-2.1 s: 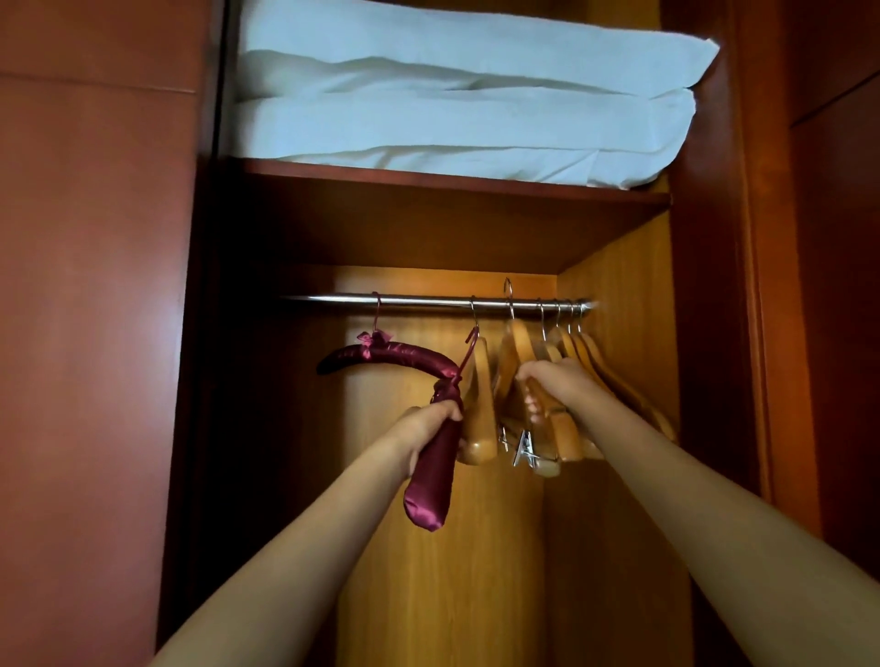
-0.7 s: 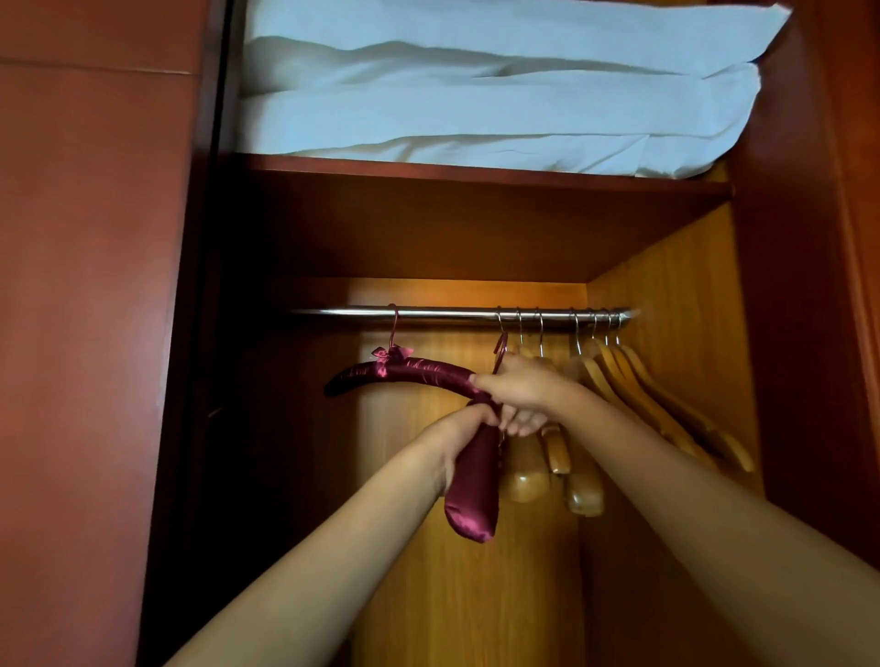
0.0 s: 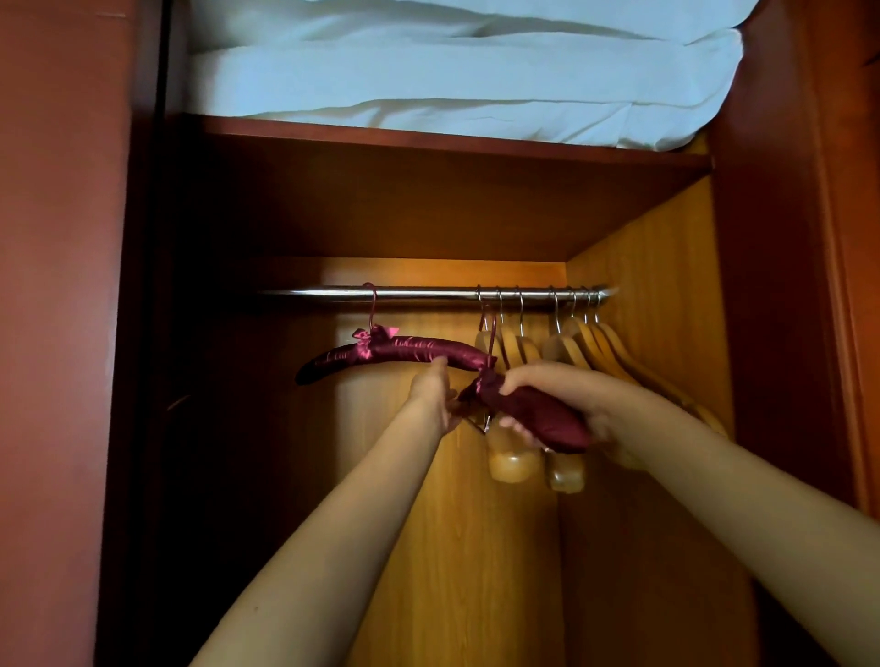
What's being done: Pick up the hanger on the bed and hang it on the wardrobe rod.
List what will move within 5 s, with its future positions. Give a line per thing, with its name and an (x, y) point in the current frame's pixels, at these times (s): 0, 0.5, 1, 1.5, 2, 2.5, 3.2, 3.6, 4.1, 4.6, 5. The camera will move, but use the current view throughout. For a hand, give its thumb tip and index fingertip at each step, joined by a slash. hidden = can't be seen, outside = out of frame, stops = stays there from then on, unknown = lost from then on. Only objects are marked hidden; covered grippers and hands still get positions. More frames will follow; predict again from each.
burgundy padded satin hanger: (385, 349) (380, 352) (341, 355) (348, 356) stops
burgundy padded satin hanger: (520, 406) (517, 390) (406, 349) (398, 367) (390, 363) stops
left hand: (452, 360)/(460, 379) (441, 338)/(438, 351) (330, 347)/(348, 367) (332, 361)/(342, 374) (420, 442)/(424, 455) outside unknown
right hand: (497, 399)/(495, 408) (502, 381)/(497, 392) (387, 340)/(396, 334) (393, 346)/(411, 358) (478, 422)/(478, 407) outside unknown

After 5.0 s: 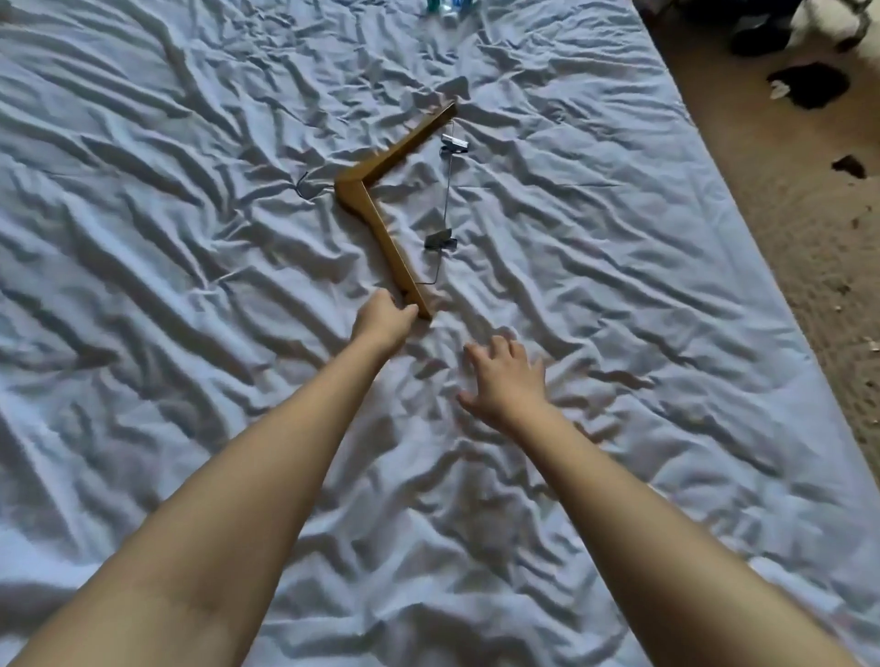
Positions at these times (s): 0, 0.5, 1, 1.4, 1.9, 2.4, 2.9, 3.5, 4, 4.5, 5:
wooden hanger with metal clips: (374, 199) (362, 218) (377, 330) (282, 458) hidden hidden hidden hidden hidden hidden hidden
left hand: (413, 303)/(397, 308) (397, 288)/(389, 300) (434, 508)/(414, 515) outside unknown
right hand: (456, 389)/(468, 343) (463, 371)/(467, 337) (374, 425)/(406, 397) (198, 666)/(221, 657) unknown

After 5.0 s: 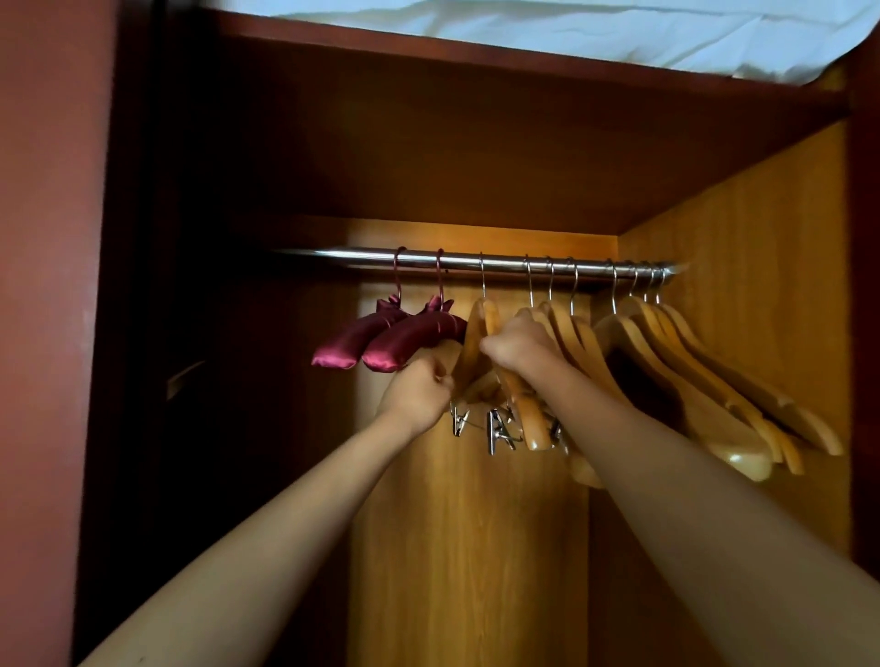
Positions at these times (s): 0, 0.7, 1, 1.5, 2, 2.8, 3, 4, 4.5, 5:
burgundy padded satin hanger: (363, 334) (373, 343) (354, 332) (334, 343) (327, 335) stops
burgundy padded satin hanger: (415, 334) (420, 345) (398, 340) (369, 347) (371, 332) stops
wooden hanger with metal clips: (491, 351) (487, 349) (487, 349) (487, 349) (496, 366) (493, 361) (490, 361) (508, 361) (490, 345) (490, 345)
wide-shouldered wooden suit hanger: (553, 351) (553, 351) (553, 351) (553, 351) (553, 351) (562, 361) (569, 358) (601, 547) outside (464, 651)
left hand: (443, 376)/(444, 380) (394, 333)/(381, 347) (374, 314)/(363, 327) (346, 313)/(338, 325) (525, 302)/(511, 302) (513, 380)/(506, 381) (511, 376)/(506, 379) (545, 383)/(532, 391) (495, 474)/(491, 475) (445, 526)/(439, 559)
right hand: (487, 341)/(497, 338) (395, 336)/(424, 318) (375, 331)/(387, 321) (353, 319)/(363, 320) (563, 347)/(566, 351) (542, 354)/(552, 353) (548, 348)/(556, 346) (573, 514)/(579, 516) outside/(537, 653) (448, 624)/(455, 650)

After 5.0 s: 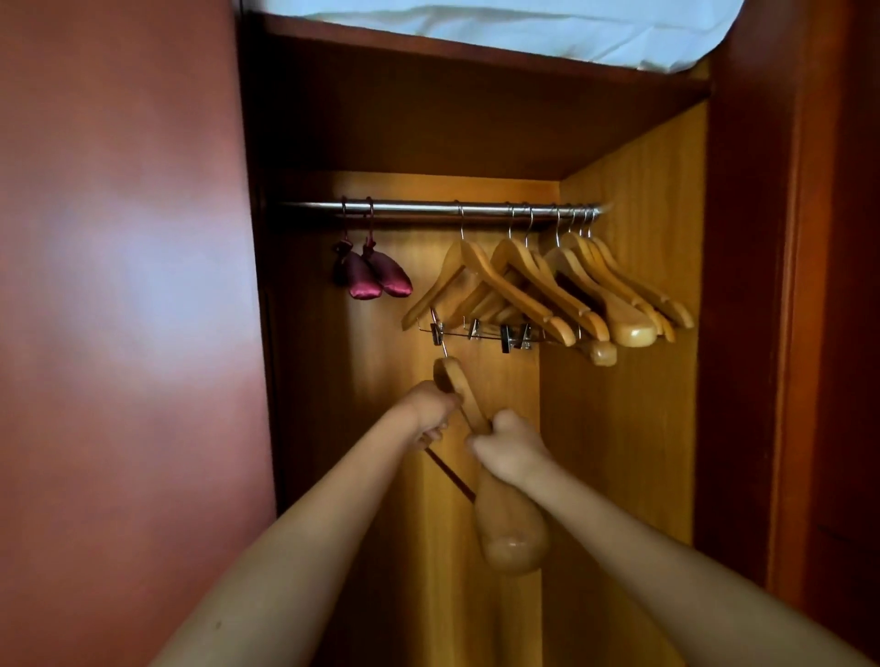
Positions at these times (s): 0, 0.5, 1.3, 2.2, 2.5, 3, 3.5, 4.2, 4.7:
wooden hanger with metal clips: (474, 275) (474, 275) (474, 275) (476, 286) (478, 285) (488, 285) (510, 286) stops
wide-shouldered wooden suit hanger: (481, 447) (464, 321) (432, 297) stops
wide-shouldered wooden suit hanger: (594, 292) (594, 292) (594, 292) (594, 292) (609, 290) (600, 295) (599, 290) (622, 304) (616, 379)
left hand: (458, 391)/(456, 411) (461, 284)/(466, 295) (441, 263)/(436, 268) (485, 275)/(459, 263) (508, 284)/(496, 287) (499, 294)/(498, 297) (531, 281)/(529, 298) (541, 281)/(536, 301) (542, 292)/(529, 313)
right hand: (469, 437)/(478, 443) (456, 310)/(457, 315) (432, 279)/(430, 283) (537, 267)/(533, 270) (608, 289)/(614, 294) (581, 303)/(589, 306) (582, 292)/(591, 293) (607, 306)/(621, 306) (612, 377)/(615, 377)

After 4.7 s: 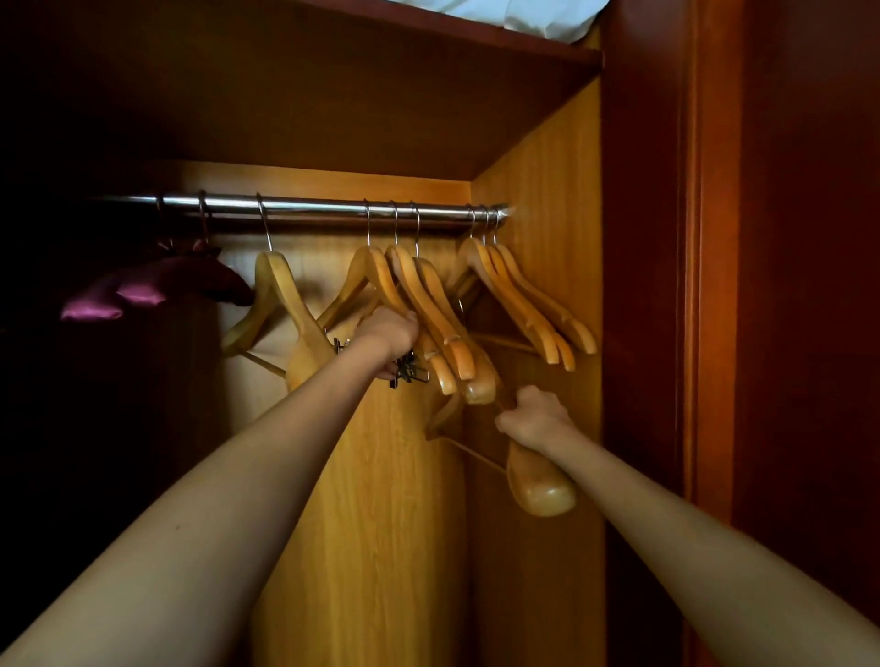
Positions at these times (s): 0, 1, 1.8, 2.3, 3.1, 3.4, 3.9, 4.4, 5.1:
wooden hanger with metal clips: (381, 300) (364, 284) (364, 284) (364, 284) (364, 284) (364, 284) (364, 284) (380, 296) (378, 300)
wide-shouldered wooden suit hanger: (289, 316) (245, 323) (233, 325) (238, 327) (248, 333) (238, 326) (251, 330) (258, 326) (258, 326)
wide-shouldered wooden suit hanger: (502, 419) (358, 472) (316, 305) (298, 307) (298, 319) (295, 322) (308, 319) stops
wooden hanger with trouser bar: (445, 316) (445, 316) (445, 316) (445, 316) (445, 316) (445, 316) (445, 316) (432, 324) (459, 294)
wooden hanger with metal clips: (421, 300) (421, 300) (421, 300) (421, 300) (421, 300) (421, 300) (421, 300) (421, 300) (403, 301)
left hand: (414, 309)/(406, 335) (285, 326)/(261, 283) (238, 329)/(246, 323) (268, 320)/(264, 311) (276, 314)/(271, 329) (267, 312)/(267, 330) (289, 283)/(273, 297) (416, 321)/(414, 297) (420, 326)/(408, 326)
right hand: (500, 415)/(507, 414) (363, 475)/(367, 470) (329, 308)/(342, 289) (303, 304)/(321, 289) (295, 309)/(300, 314) (285, 310)/(317, 299) (353, 252)/(351, 266) (434, 332)/(440, 340) (451, 297)/(453, 302)

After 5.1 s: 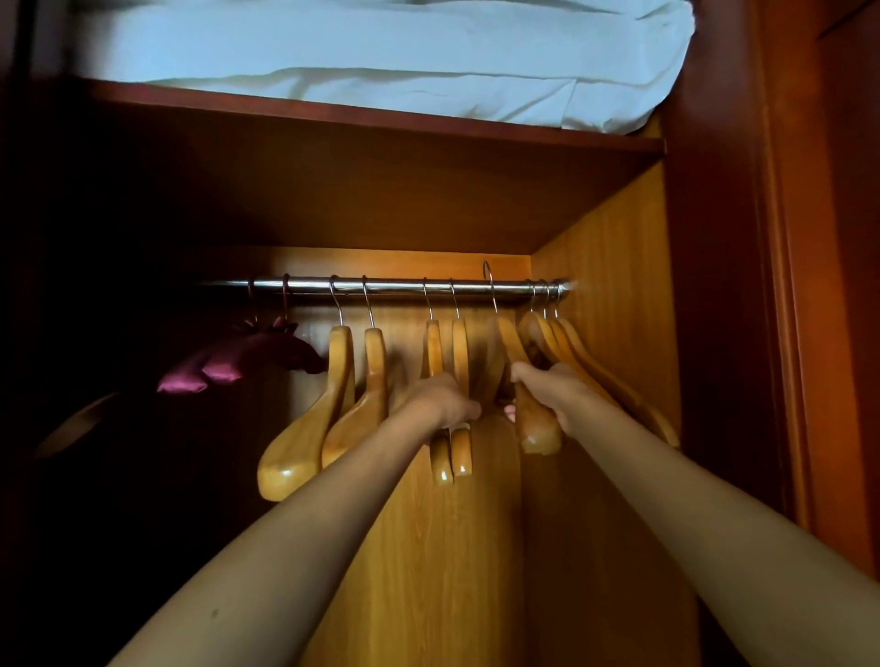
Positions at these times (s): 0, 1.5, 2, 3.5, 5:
wooden hanger with metal clips: (436, 378) (483, 372) (473, 371) (453, 372) (453, 372)
wooden hanger with trouser bar: (518, 374) (576, 486) (575, 551) (430, 407) (386, 378)
wooden hanger with metal clips: (461, 378) (508, 372) (507, 371) (499, 372) (499, 372)
left hand: (477, 407)/(465, 404) (536, 393)/(515, 401) (539, 395)/(508, 380) (398, 398)/(373, 387) (439, 351)/(425, 336)
right hand: (509, 378)/(512, 382) (572, 496)/(582, 501) (568, 559)/(579, 569) (423, 420)/(427, 429) (475, 350)/(467, 345)

